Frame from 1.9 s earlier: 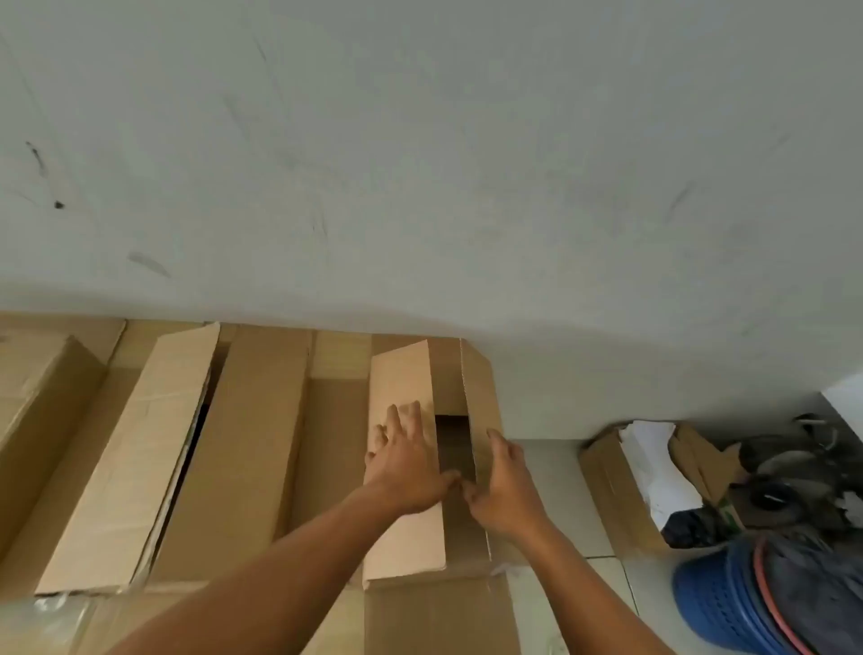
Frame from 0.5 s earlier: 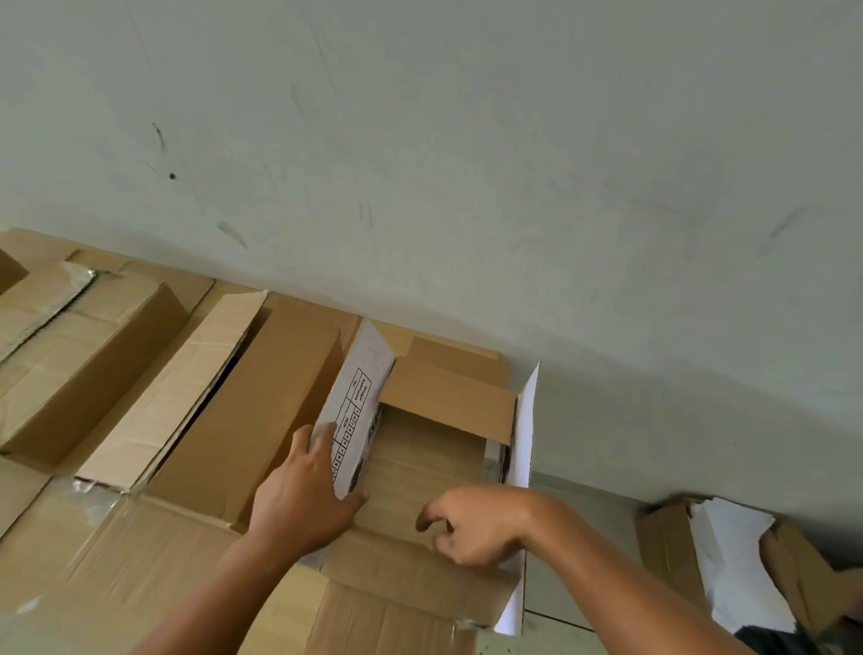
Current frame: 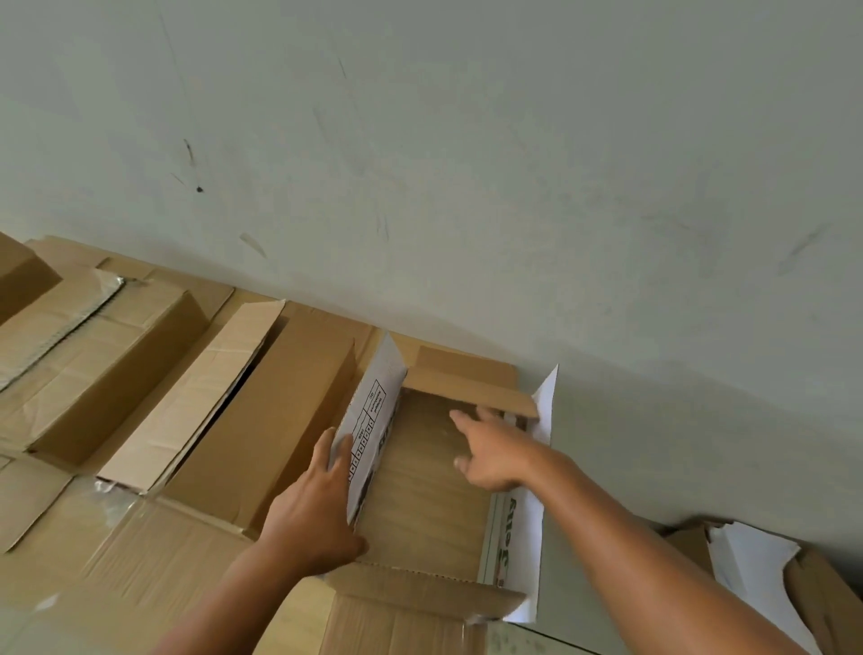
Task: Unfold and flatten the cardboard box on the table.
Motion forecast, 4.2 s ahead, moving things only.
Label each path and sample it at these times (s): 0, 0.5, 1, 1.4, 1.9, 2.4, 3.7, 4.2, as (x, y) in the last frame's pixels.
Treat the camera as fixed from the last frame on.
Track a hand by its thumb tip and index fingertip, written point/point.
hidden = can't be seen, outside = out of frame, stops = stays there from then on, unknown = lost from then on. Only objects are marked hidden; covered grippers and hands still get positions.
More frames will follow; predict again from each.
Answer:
cardboard box with white printed lining: (438, 486) (443, 486) (464, 488) (456, 486) (407, 551) (407, 532) (425, 499) (418, 515)
left hand: (373, 538)/(350, 421) (369, 544)/(360, 428) (395, 526)/(397, 420) (339, 541)/(395, 498) (307, 619)/(361, 568) (335, 448)/(363, 466) (431, 471)/(432, 435) (432, 472)/(433, 429)
right hand: (459, 457)/(455, 400) (528, 443)/(582, 395) (554, 503)/(548, 511) (521, 431)/(515, 423) (457, 537)/(453, 489) (496, 594)/(520, 529) (434, 471)/(441, 438) (452, 488)/(474, 450)

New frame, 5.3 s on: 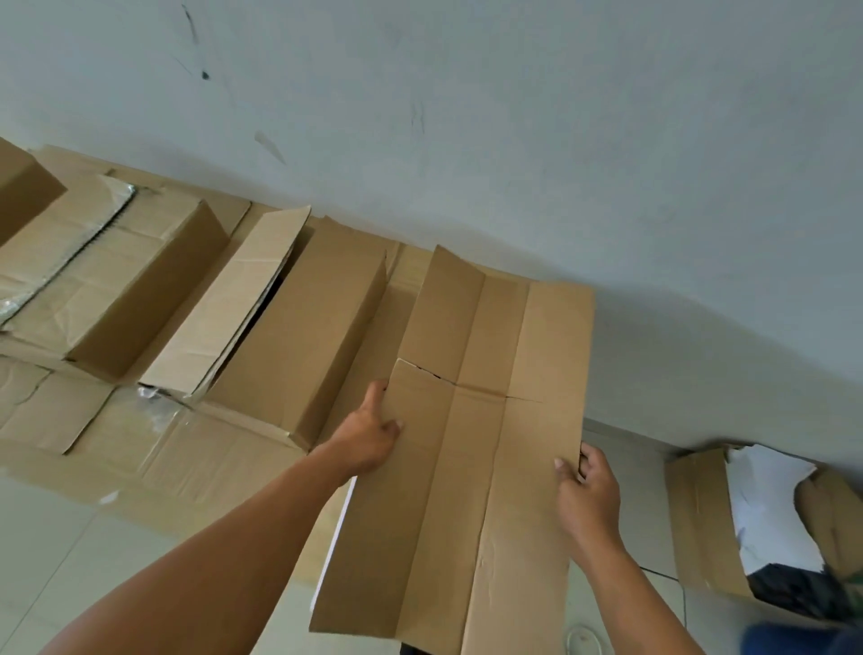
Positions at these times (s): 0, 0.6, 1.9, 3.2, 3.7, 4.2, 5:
cardboard box with white printed lining: (469, 452) (234, 554) outside outside (28, 337) (42, 341) (45, 342)
left hand: (400, 416)/(391, 384) (119, 498)/(118, 454) outside outside outside/(9, 326) (12, 332)/(18, 319) (31, 354)/(54, 325)
right hand: (560, 460)/(573, 441) (395, 554)/(404, 520) outside outside (61, 352)/(68, 342) (77, 343)/(102, 338) (43, 357)/(63, 332)

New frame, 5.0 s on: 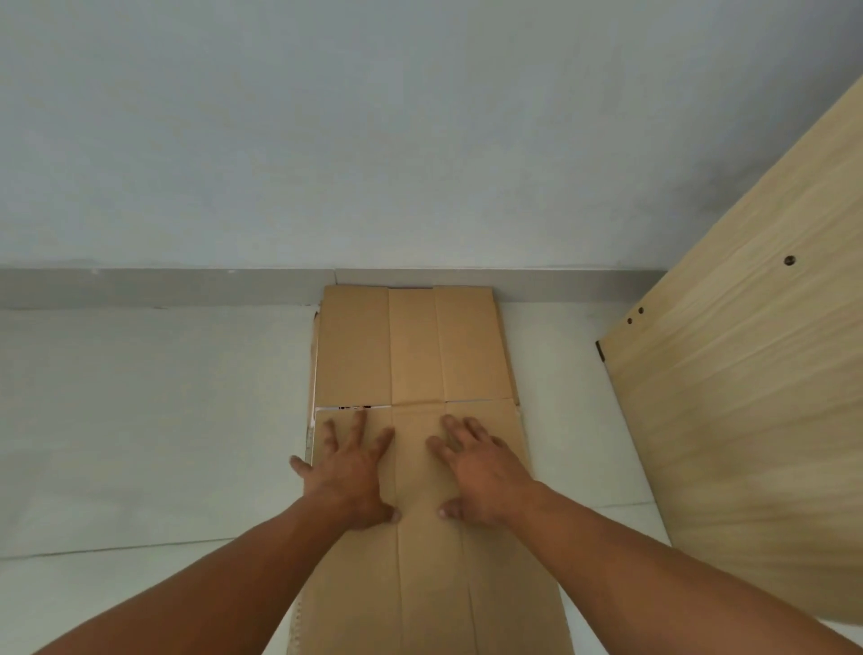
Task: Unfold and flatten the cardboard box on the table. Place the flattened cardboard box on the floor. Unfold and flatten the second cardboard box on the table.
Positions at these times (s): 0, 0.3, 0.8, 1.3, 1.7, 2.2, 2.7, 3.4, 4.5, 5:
left hand: (405, 511)/(389, 420) (399, 505)/(388, 421) (405, 522)/(413, 387) unknown
right hand: (439, 504)/(429, 427) (443, 504)/(430, 429) (658, 637)/(603, 553) unknown

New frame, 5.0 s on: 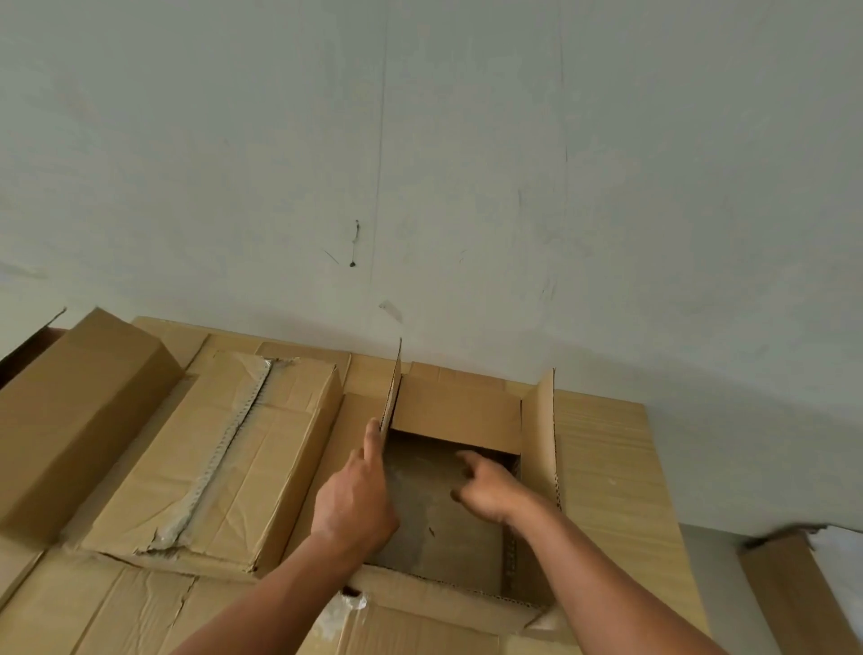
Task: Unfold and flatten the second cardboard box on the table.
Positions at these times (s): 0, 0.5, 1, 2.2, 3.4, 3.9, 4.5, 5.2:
plain brown cardboard box: (452, 497) (457, 494) (458, 494) (545, 538) (484, 539) (482, 543) (484, 538) (484, 551)
left hand: (371, 492)/(368, 409) (372, 489)/(373, 408) (371, 492)/(373, 409) (532, 503)/(514, 467) (420, 481)/(405, 437) (477, 491)/(469, 452) (477, 490)/(463, 451) (418, 553)/(382, 513)
right hand: (457, 491)/(456, 446) (484, 404)/(494, 366) (533, 460)/(571, 418) (602, 505)/(596, 464) (568, 525)/(586, 501) (484, 495)/(497, 466) (507, 507)/(532, 477) (547, 594)/(593, 581)

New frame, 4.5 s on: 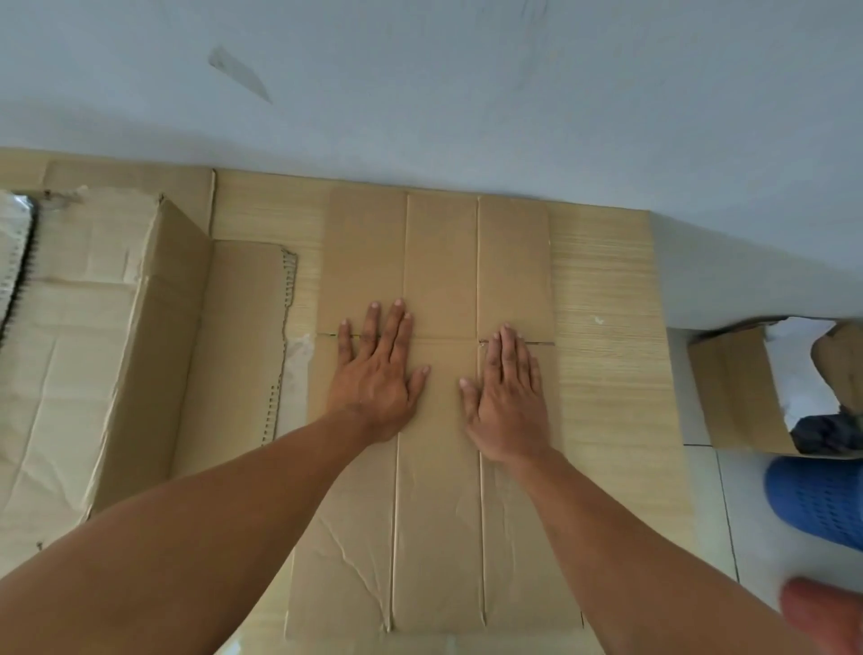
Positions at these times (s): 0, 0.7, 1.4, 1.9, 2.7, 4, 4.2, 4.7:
plain brown cardboard box: (440, 402) (440, 430) (442, 450) (435, 443) (271, 644) outside outside outside
left hand: (424, 361)/(404, 309) (347, 454)/(294, 408) (347, 460)/(319, 430) (333, 444)/(319, 417) (79, 653)/(39, 632) unknown
right hand: (465, 376)/(499, 333) (513, 469)/(567, 445) (540, 450)/(586, 419) (546, 440)/(559, 417) (493, 651)/(528, 586) outside outside outside

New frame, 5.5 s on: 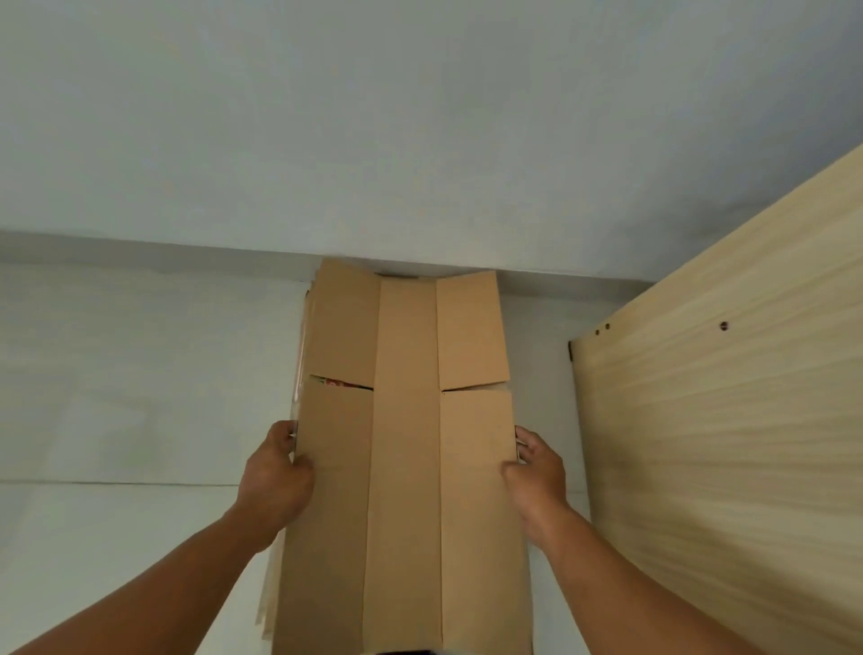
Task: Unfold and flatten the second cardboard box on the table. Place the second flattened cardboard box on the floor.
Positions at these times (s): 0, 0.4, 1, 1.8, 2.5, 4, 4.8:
plain brown cardboard box: (405, 462) (388, 456) (383, 460) (383, 455) (380, 465) (441, 502) (441, 502)
left hand: (305, 448)/(304, 425) (298, 445)/(284, 424) (319, 450)/(281, 406) (359, 475)/(378, 382) (359, 473)/(373, 420) unknown
right hand: (510, 472)/(502, 426) (466, 441)/(483, 442) (454, 440)/(483, 397) (404, 450)/(409, 376) (399, 504)/(400, 432) unknown

